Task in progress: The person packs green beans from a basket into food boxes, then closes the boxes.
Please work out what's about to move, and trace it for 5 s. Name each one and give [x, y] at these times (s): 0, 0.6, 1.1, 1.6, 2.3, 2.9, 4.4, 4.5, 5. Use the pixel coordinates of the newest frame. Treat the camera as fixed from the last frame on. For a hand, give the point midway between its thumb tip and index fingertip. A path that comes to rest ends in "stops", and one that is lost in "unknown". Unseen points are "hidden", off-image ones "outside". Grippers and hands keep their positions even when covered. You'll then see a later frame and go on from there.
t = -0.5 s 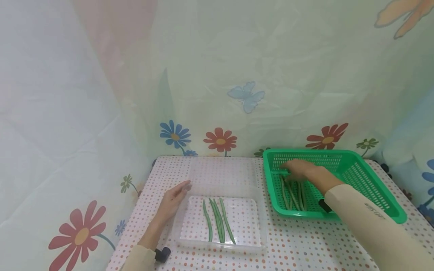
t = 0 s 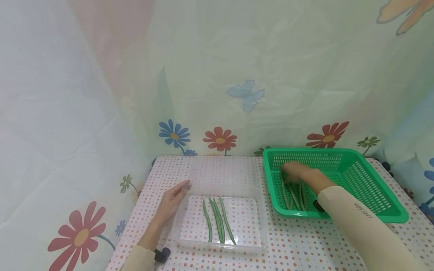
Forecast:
green bean: [293, 194] [294, 194] [292, 190] [288, 185] [284, 176] [272, 176] [235, 213] [235, 216] [233, 220]
right hand: [292, 179] [294, 177] [291, 172] [287, 166] [282, 154] [269, 153] [235, 196] [234, 199] [234, 205]

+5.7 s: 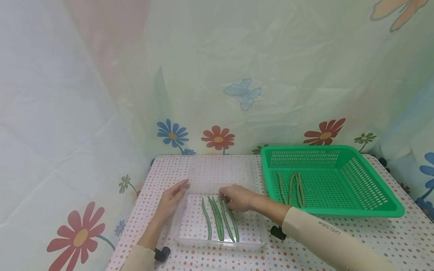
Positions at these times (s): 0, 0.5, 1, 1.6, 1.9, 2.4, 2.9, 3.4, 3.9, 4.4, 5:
right hand: [233, 205] [234, 203] [231, 191] [244, 169] [260, 158] [277, 153] [281, 159] [285, 163] [287, 168] [286, 170] [285, 174]

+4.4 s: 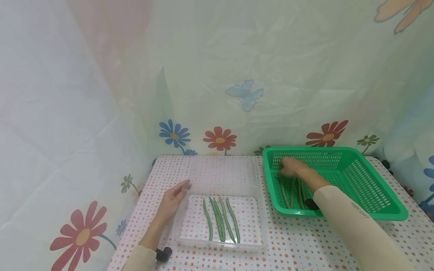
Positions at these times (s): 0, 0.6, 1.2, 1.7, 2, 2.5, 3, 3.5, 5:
green bean: [283, 191] [284, 191] [283, 191] [284, 188] [284, 184] [277, 176] [264, 172] [247, 184] [241, 218]
right hand: [288, 172] [287, 176] [287, 176] [288, 167] [286, 161] [276, 150] [263, 149] [250, 162] [242, 199]

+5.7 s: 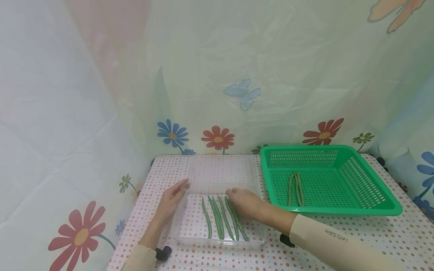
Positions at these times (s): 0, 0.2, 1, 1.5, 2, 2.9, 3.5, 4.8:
right hand: [239, 200] [238, 202] [237, 179] [264, 156] [277, 160] [291, 159] [296, 161] [303, 169]

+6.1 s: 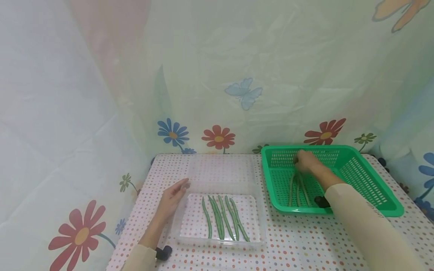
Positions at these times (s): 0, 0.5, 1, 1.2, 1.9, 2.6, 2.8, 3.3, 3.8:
green bean: [303, 187] [299, 180] [293, 173] [290, 172] [272, 172] [248, 188] [246, 199] [248, 216] [245, 218]
right hand: [305, 162] [298, 154] [293, 146] [291, 145] [270, 146] [251, 165] [248, 174] [247, 191] [247, 196]

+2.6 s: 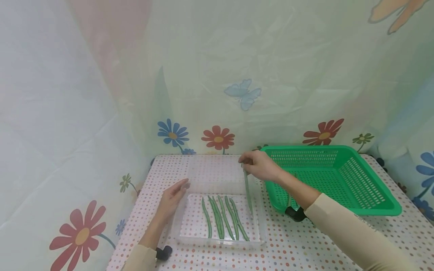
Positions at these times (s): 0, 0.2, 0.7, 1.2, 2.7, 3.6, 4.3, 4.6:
green bean: [248, 188] [246, 199] [248, 215] [245, 218] stops
right hand: [250, 165] [248, 174] [247, 190] [247, 196] [244, 191] [266, 161] [295, 158] [298, 160]

